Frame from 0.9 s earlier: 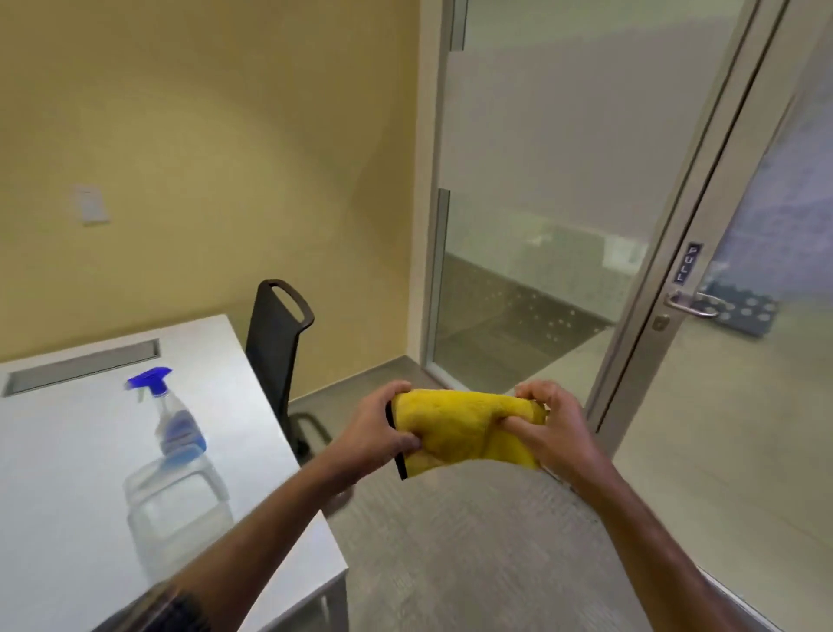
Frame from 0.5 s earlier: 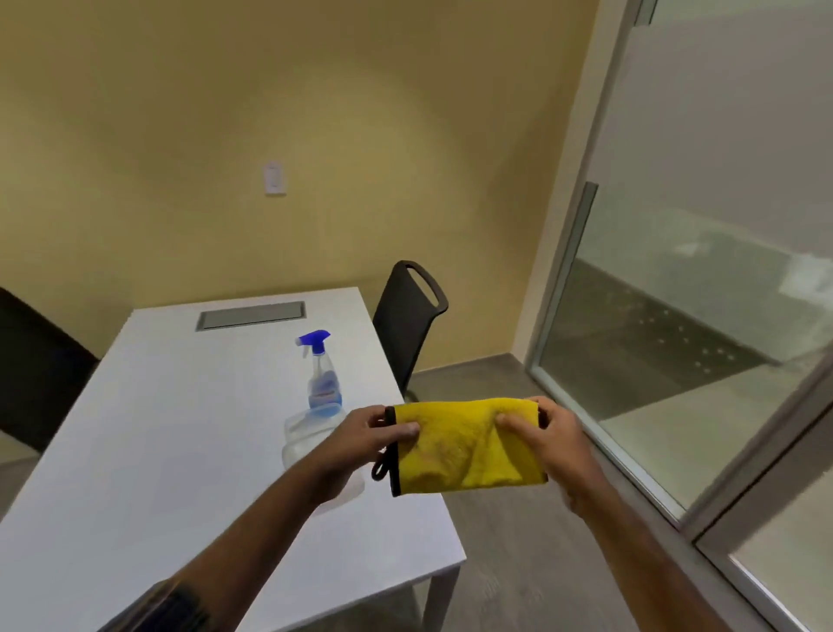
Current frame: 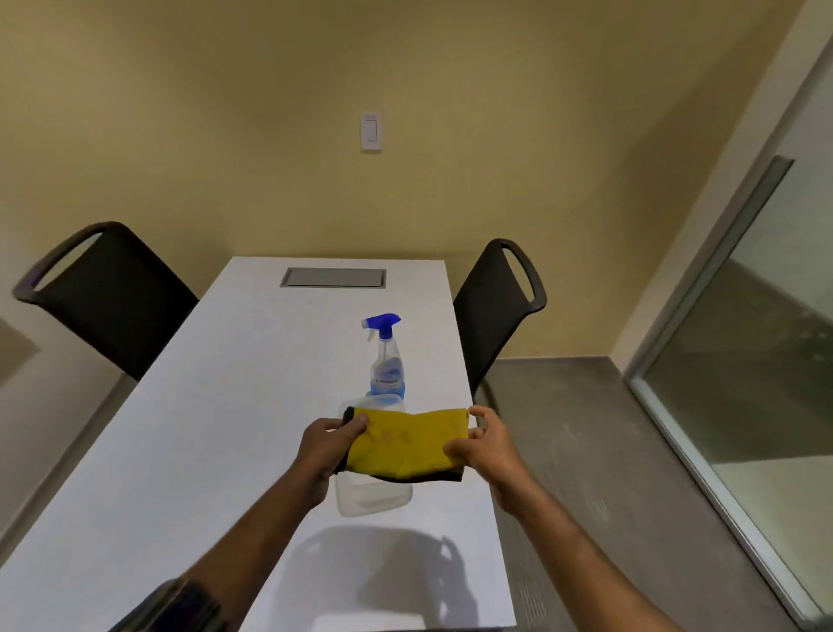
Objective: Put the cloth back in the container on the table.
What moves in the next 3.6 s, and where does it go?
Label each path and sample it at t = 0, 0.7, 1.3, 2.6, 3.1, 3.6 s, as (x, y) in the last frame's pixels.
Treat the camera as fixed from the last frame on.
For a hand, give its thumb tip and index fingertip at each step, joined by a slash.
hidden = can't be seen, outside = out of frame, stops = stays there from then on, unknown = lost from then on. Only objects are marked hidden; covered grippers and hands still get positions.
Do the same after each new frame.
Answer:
yellow cloth with black trim: (405, 444) (378, 441) (377, 456) stops
spray bottle with blue nozzle: (387, 361) (387, 361) (387, 361) (387, 353) (376, 360) (371, 401)
left hand: (366, 419)/(353, 425) (359, 422)/(339, 423) (365, 439)/(348, 430) (382, 362)/(375, 345) (371, 371)/(368, 348) (371, 402)/(365, 385)
right hand: (448, 449)/(466, 414) (395, 420)/(412, 404) (389, 433)/(399, 426) (381, 353)/(390, 338) (370, 361)/(377, 341) (367, 399)/(372, 378)

